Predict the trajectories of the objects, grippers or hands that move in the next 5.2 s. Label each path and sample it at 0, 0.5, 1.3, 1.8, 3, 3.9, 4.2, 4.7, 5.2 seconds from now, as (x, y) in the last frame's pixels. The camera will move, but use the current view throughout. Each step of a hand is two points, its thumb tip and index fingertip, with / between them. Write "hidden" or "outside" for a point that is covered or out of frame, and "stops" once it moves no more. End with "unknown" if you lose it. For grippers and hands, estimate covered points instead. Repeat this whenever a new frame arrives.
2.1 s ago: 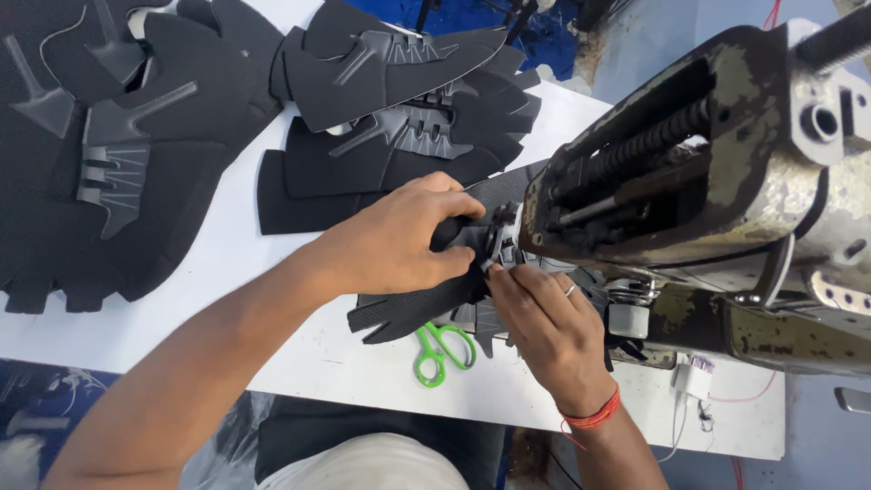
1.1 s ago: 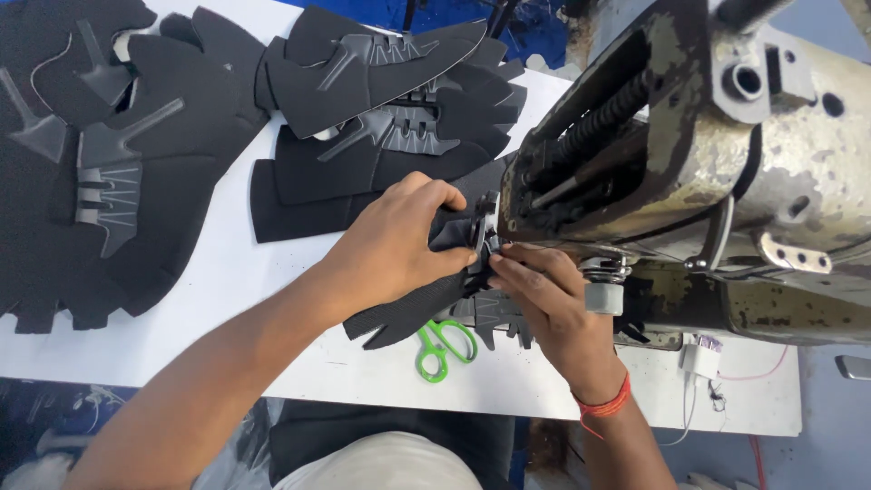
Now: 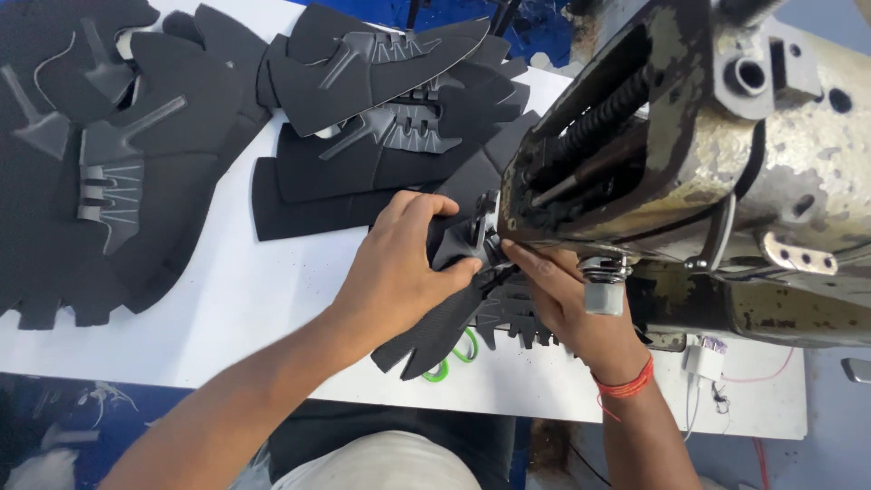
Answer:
black shoe upper with grey overlays: (460, 245) (468, 251) (469, 247) (467, 223) (467, 221) (472, 221) (475, 216) (439, 228) (448, 212)
left hand: (471, 270)/(449, 211) (474, 250)/(467, 189) (467, 258)/(504, 185) (460, 255)/(466, 229) (472, 256)/(448, 250) (475, 260)/(471, 251) (474, 255)/(454, 249) (487, 284)/(485, 280) (484, 265)/(472, 257)
right hand: (531, 269)/(508, 242) (538, 281)/(514, 250) (522, 286)/(514, 248) (521, 311)/(511, 303) (554, 294)/(509, 242) (556, 279)/(568, 257) (564, 309)/(577, 274) (615, 252)/(615, 231) (605, 269)/(615, 251)

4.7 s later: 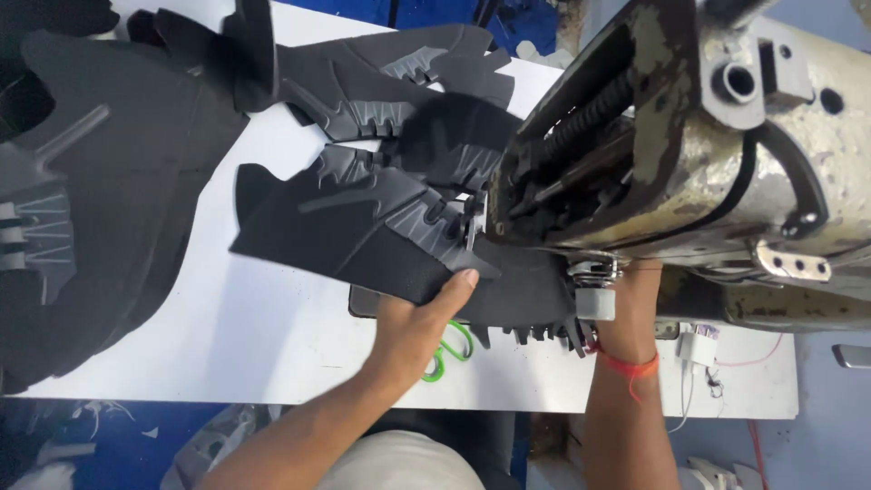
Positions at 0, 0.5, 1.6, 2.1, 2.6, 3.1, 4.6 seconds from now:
black shoe upper with grey overlays: (422, 225) (431, 207) (456, 182) (457, 198) (455, 175) (414, 159) (414, 159)
left hand: (473, 281)/(471, 277) (469, 262)/(458, 253) (471, 262)/(478, 189) (471, 259)/(477, 178) (441, 241)/(463, 156) (417, 269)/(370, 195) (396, 363)/(395, 354)
right hand: (603, 243)/(604, 222) (594, 262)/(603, 243) (531, 304)/(557, 270) (529, 307)/(541, 277) (554, 254)/(568, 239) (545, 267)/(530, 269) outside

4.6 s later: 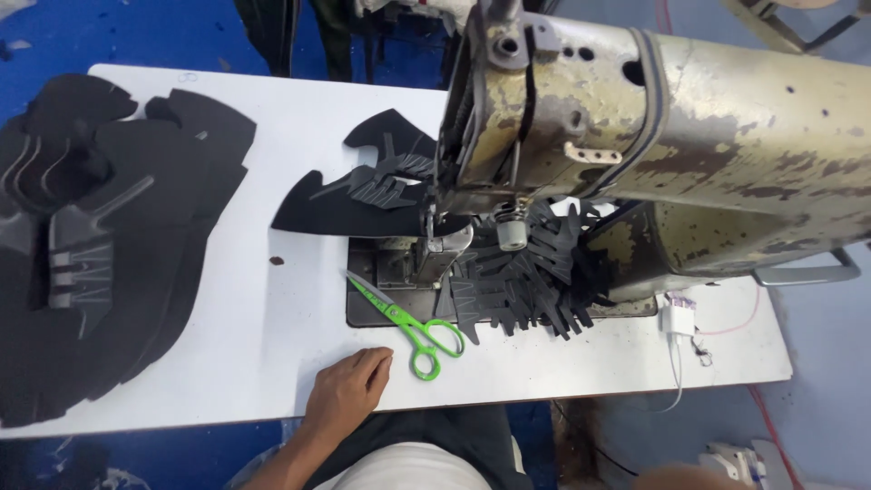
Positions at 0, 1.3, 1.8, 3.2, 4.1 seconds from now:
black shoe upper with grey overlays: (82, 252) (82, 252) (82, 252) (82, 252) (17, 270)
grey pronged trim piece: hidden hidden hidden (432, 385) (389, 428)
left hand: (388, 364)/(386, 356) (388, 367)/(386, 356) (391, 364)/(389, 354) (95, 293)/(76, 291) outside
right hand: (669, 386)/(678, 374) (600, 210)/(600, 207) (554, 193)/(561, 174) (457, 389)/(455, 381) (413, 403)/(408, 401)

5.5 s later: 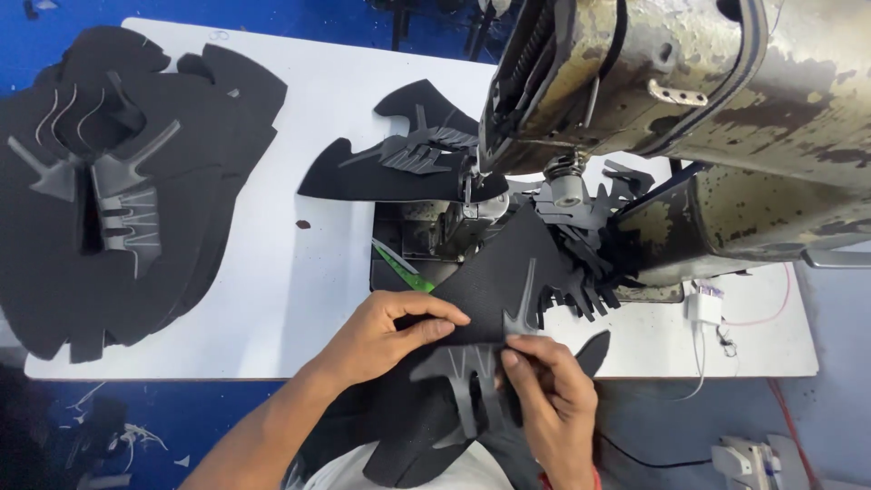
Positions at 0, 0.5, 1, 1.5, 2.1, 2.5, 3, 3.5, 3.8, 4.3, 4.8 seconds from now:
grey pronged trim piece: (463, 374) (453, 362) (458, 356) (456, 357) (452, 352) (449, 350) (454, 353) stops
left hand: (452, 328)/(463, 310) (441, 343)/(428, 349) (442, 339)/(418, 348) (440, 338)/(414, 346) (460, 337)/(447, 290) (462, 338)/(459, 287) (468, 334)/(466, 287) (469, 339)/(465, 286) (471, 340)/(457, 284) (465, 346)/(444, 283) (463, 345)/(444, 283)
right hand: (511, 363)/(513, 343) (537, 345)/(535, 325) (528, 333)/(510, 316) (479, 349)/(495, 308) (481, 349)/(500, 310) (542, 324)/(535, 308) (521, 366)/(522, 342) (522, 359)/(511, 337) (516, 349)/(505, 333) (509, 348)/(500, 341) (509, 344)/(498, 337)

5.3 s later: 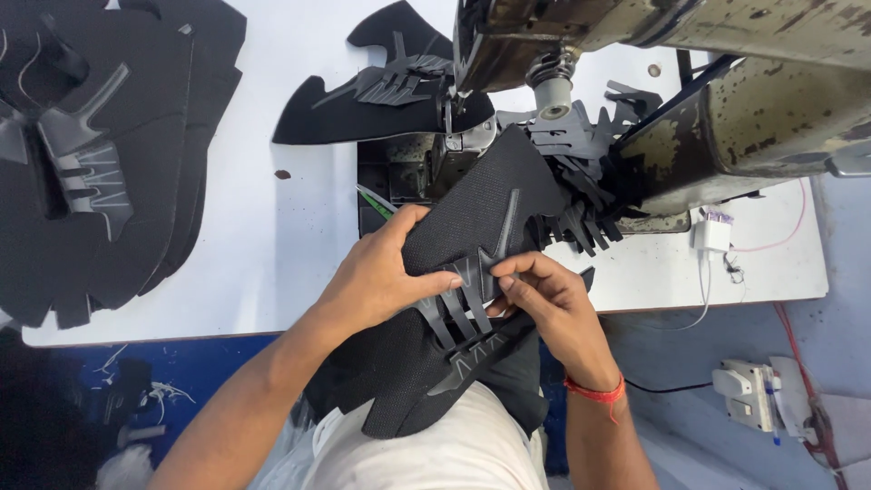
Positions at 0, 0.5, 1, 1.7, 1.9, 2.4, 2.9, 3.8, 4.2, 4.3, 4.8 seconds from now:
black shoe upper with grey overlays: (467, 282) (467, 282) (468, 276) (467, 272) (466, 268) (456, 261) (418, 226) (390, 195) (393, 189) (392, 187) (413, 186)
grey pronged trim piece: (449, 299) (450, 301) (448, 305) (440, 301) (440, 299) (425, 294) (390, 237) (401, 169) (400, 155) (401, 155) (413, 147)
left hand: (456, 284)/(435, 221) (457, 285)/(436, 219) (458, 281)/(437, 212) (459, 273)/(460, 225) (460, 272)/(467, 228) (445, 257)/(444, 244) (413, 207)/(407, 208) (424, 138)/(431, 135) (419, 119)/(429, 121) (421, 116)/(429, 117) (434, 121)/(441, 118)
right hand: (507, 280)/(495, 274) (499, 287)/(495, 275) (483, 300)/(486, 277) (484, 302)/(484, 273) (484, 301)/(485, 272) (471, 298)/(470, 265) (436, 259)/(441, 228) (452, 176)/(452, 154) (455, 157)/(467, 142) (457, 156)/(469, 140) (468, 146)/(482, 129)

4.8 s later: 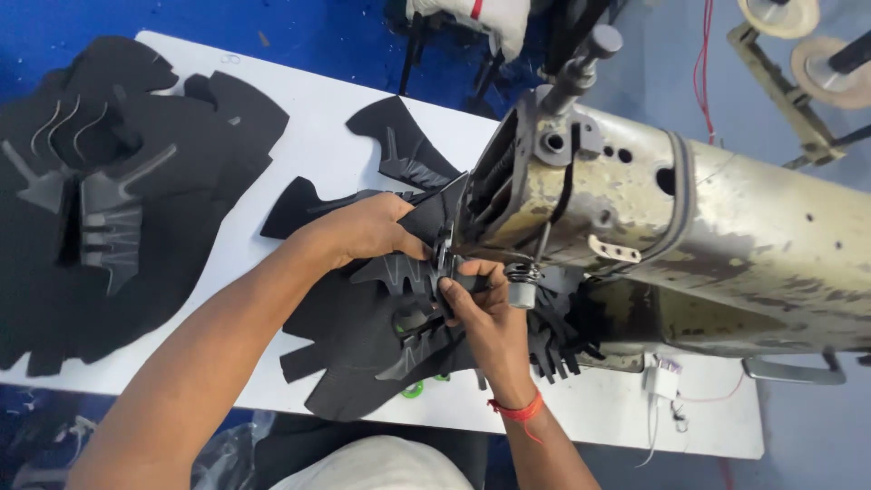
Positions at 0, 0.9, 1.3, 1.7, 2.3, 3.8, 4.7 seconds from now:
black shoe upper with grey overlays: (397, 306) (398, 313) (392, 304) (386, 303) (384, 300) (380, 302) (386, 306)
left hand: (426, 257)/(432, 252) (429, 273)/(415, 207) (413, 302)/(416, 226) (418, 284)/(415, 230) (417, 283)/(415, 226) (426, 280)/(409, 229) (423, 289)/(410, 229)
right hand: (449, 284)/(463, 271) (454, 287)/(464, 270) (453, 296)/(453, 283) (442, 297)/(442, 267) (436, 299)/(435, 277) (437, 296)/(424, 281) (450, 302)/(453, 274)

